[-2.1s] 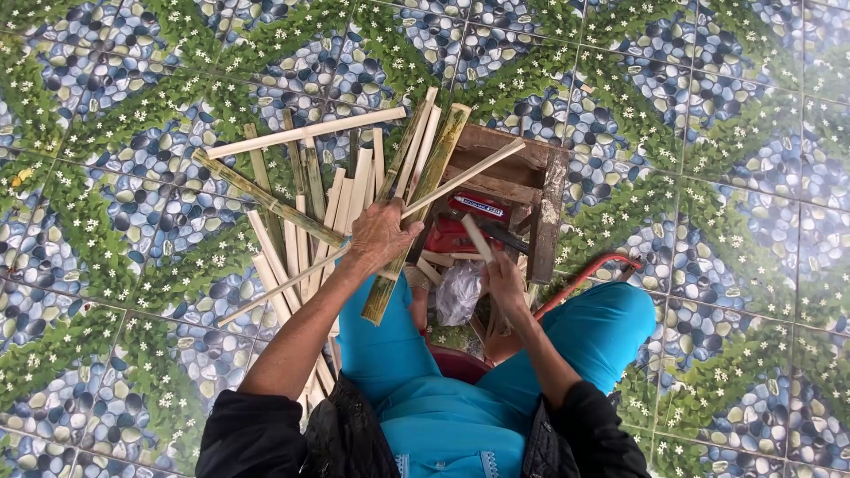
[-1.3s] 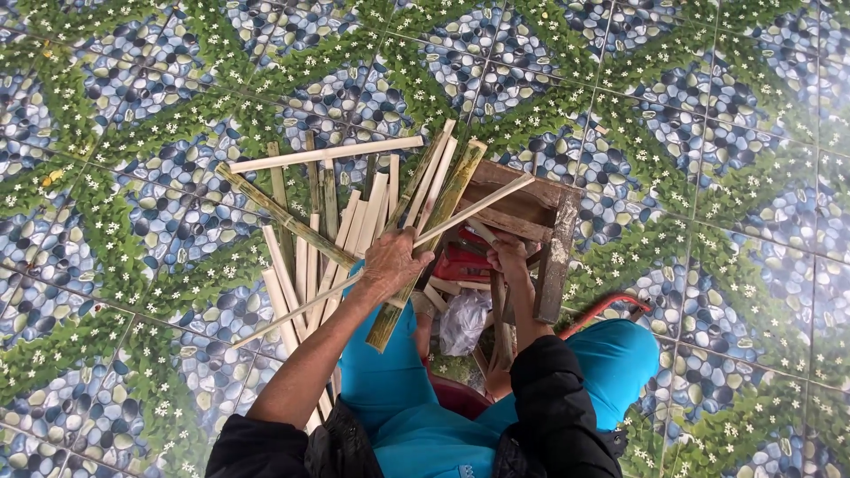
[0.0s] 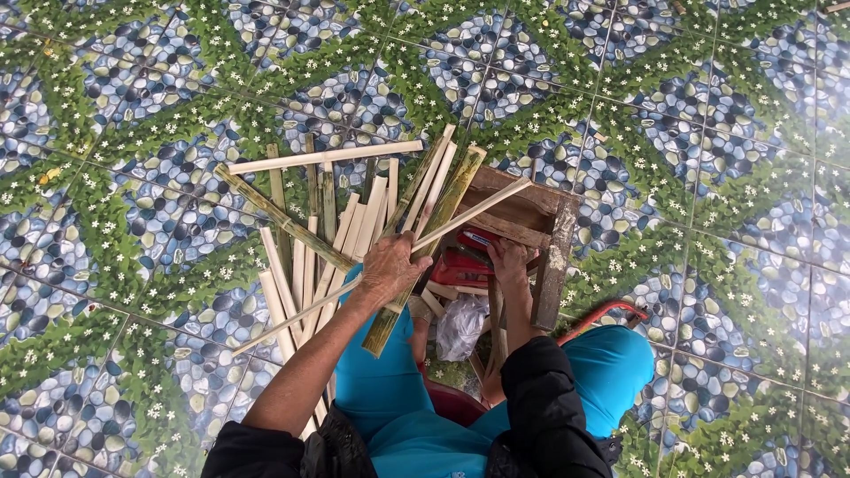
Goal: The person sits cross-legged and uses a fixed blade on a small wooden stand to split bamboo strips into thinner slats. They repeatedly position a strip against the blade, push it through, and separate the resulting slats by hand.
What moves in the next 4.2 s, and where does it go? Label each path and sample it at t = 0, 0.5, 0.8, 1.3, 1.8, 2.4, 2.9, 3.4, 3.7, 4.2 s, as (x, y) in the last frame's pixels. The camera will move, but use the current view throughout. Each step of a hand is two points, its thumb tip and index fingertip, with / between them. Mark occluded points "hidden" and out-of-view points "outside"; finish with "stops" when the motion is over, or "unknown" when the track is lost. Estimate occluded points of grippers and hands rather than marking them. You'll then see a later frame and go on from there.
long pale bamboo slat: (386, 264) (388, 265) (389, 268) (391, 266) (393, 265) (391, 266) (331, 364) (356, 392) (355, 360) (333, 412)
left hand: (428, 262)/(412, 253) (429, 262)/(413, 251) (431, 264)/(414, 253) (435, 263)/(416, 252) (434, 262)/(417, 251) (436, 258)/(417, 255) (429, 352)/(412, 339) (458, 404)/(452, 375) (481, 423)/(481, 400) (456, 436)/(462, 369)
right hand: (502, 243)/(506, 238) (497, 241)/(516, 237) (495, 243)/(508, 233) (484, 252)/(491, 235) (476, 243)/(493, 226) (485, 280)/(486, 270) (452, 365)/(443, 354) (486, 409)/(489, 385) (483, 397)/(486, 380) (498, 392)/(495, 399)

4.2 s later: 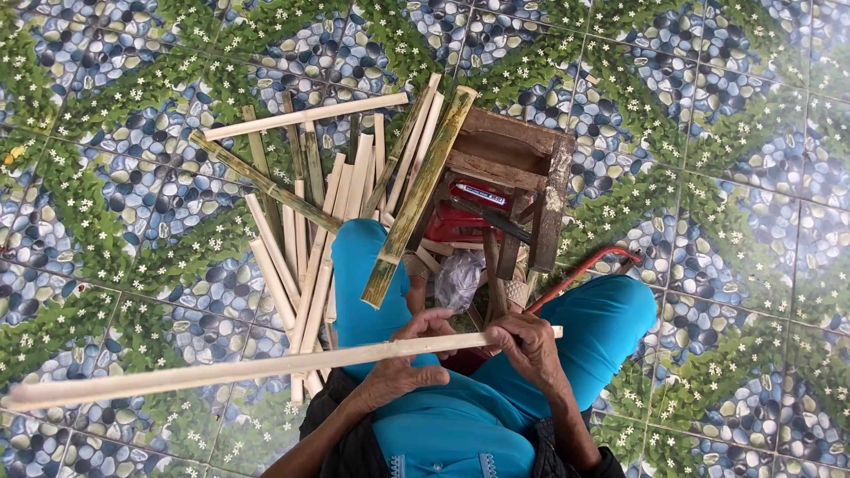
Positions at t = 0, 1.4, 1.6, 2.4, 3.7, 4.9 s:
long pale bamboo slat: (325, 360) (421, 370) (438, 368) (573, 336) (603, 325) (646, 256)
left hand: (448, 373)/(452, 311) (447, 329)/(449, 325) (473, 326)/(476, 327) (459, 331)/(444, 318) (457, 337)/(447, 322) (475, 338)/(475, 330)
right hand: (489, 332)/(486, 340) (424, 358)/(424, 337) (441, 341)/(444, 335) (548, 310)/(536, 307) (584, 294)/(574, 296) (696, 280)/(683, 272)

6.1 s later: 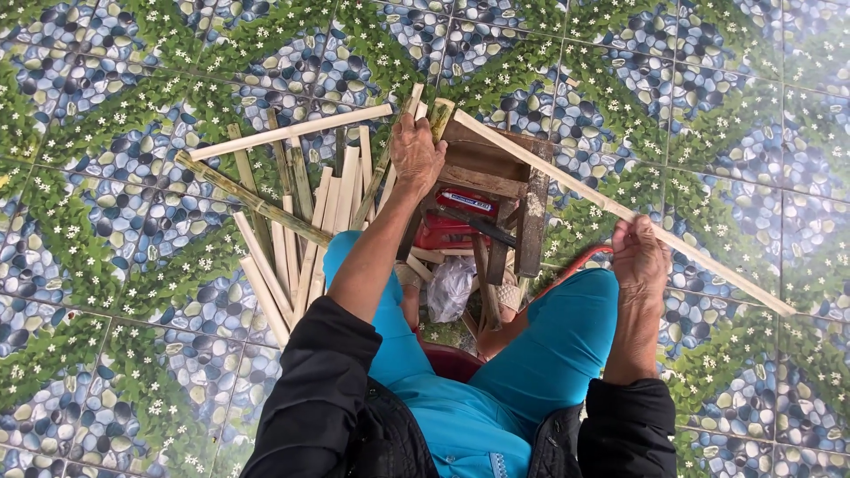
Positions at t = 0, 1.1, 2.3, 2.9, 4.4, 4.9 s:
long pale bamboo slat: (619, 210) (615, 198) (607, 175) (597, 170) stops
right hand: (644, 219)/(638, 219) (643, 207)/(641, 200) (636, 175)/(629, 170) (627, 171)/(620, 165) (617, 168)/(609, 160) (613, 168)/(600, 160)

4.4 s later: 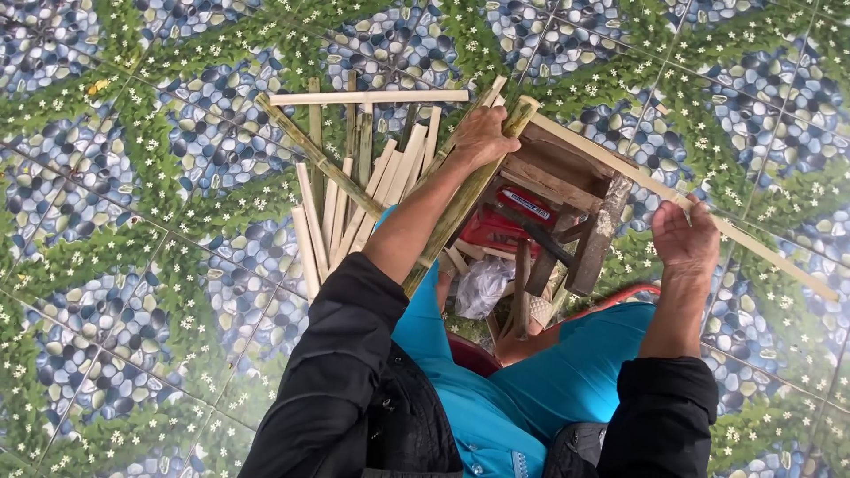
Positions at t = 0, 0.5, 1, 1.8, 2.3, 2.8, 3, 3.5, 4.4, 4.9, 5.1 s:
left hand: (511, 147)/(501, 132) (519, 133)/(508, 118) (520, 131)/(508, 117) (520, 130)/(507, 119) (522, 131)/(504, 123) (523, 132)/(504, 125) stops
right hand: (698, 205)/(691, 195) (693, 204)/(680, 193) (685, 204)/(671, 195) (678, 204)/(671, 195) (653, 211)/(639, 210) (570, 157)/(573, 137) (559, 150)/(561, 132) (548, 138)/(545, 120) (527, 125)/(517, 108) stops

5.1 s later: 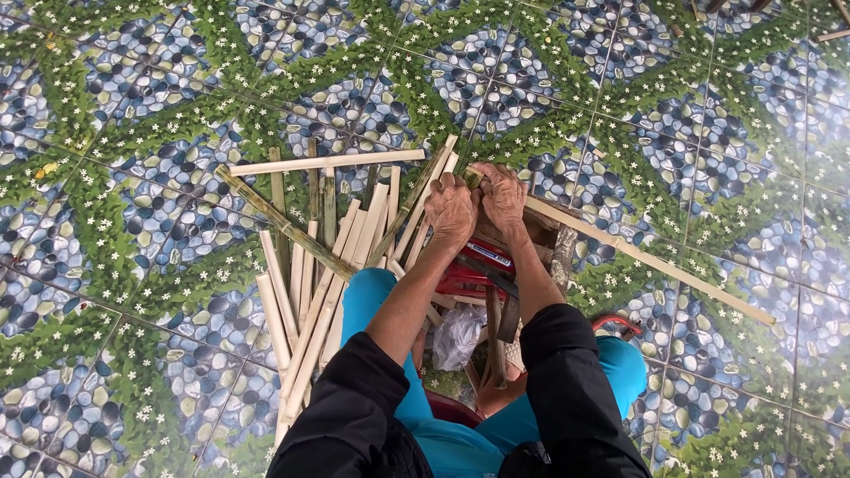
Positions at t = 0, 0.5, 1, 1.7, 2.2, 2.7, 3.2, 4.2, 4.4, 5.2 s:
left hand: (477, 194)/(459, 192) (477, 196)/(458, 191) (478, 189)/(461, 176) stops
right hand: (485, 184)/(473, 167) (484, 183)/(474, 168) (485, 184)/(474, 166) (483, 183)/(473, 164) (483, 184)/(474, 165) (553, 203)/(547, 192) (593, 240)/(586, 221) (580, 229)/(580, 217) stops

